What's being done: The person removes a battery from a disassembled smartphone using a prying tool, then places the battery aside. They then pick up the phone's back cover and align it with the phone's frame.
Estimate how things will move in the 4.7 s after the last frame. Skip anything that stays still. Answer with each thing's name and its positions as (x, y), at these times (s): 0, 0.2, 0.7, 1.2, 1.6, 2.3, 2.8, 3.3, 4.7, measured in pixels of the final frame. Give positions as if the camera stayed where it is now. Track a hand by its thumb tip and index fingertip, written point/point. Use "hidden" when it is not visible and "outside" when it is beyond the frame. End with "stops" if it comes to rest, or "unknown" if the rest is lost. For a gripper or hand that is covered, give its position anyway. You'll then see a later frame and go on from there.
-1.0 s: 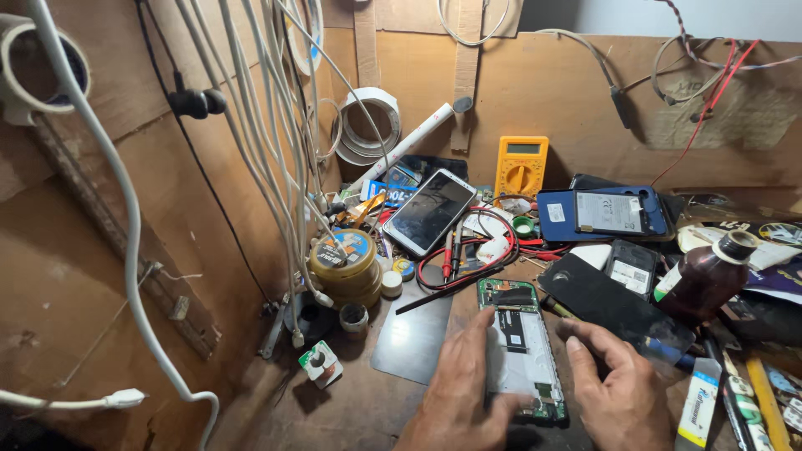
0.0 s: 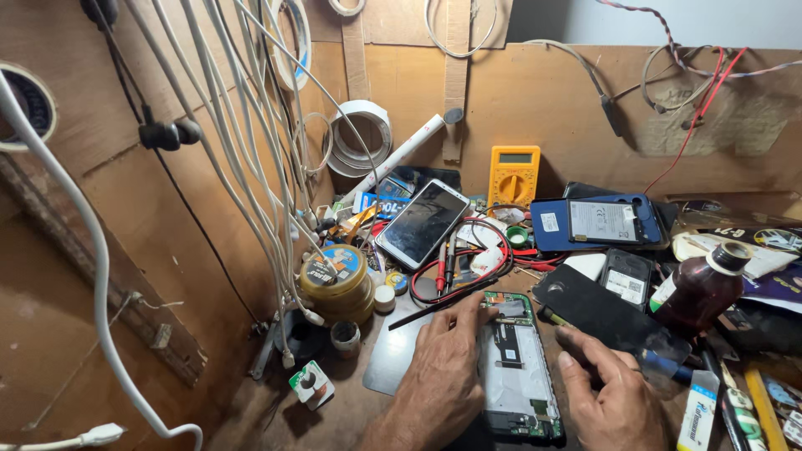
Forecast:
left hand: (472, 359)/(479, 292) (465, 366)/(481, 293) (472, 360)/(483, 300) (500, 407)/(475, 319) (514, 355)/(506, 302) (461, 331)/(471, 289) (457, 369)/(464, 324) (459, 375)/(469, 324) (490, 385)/(476, 345)

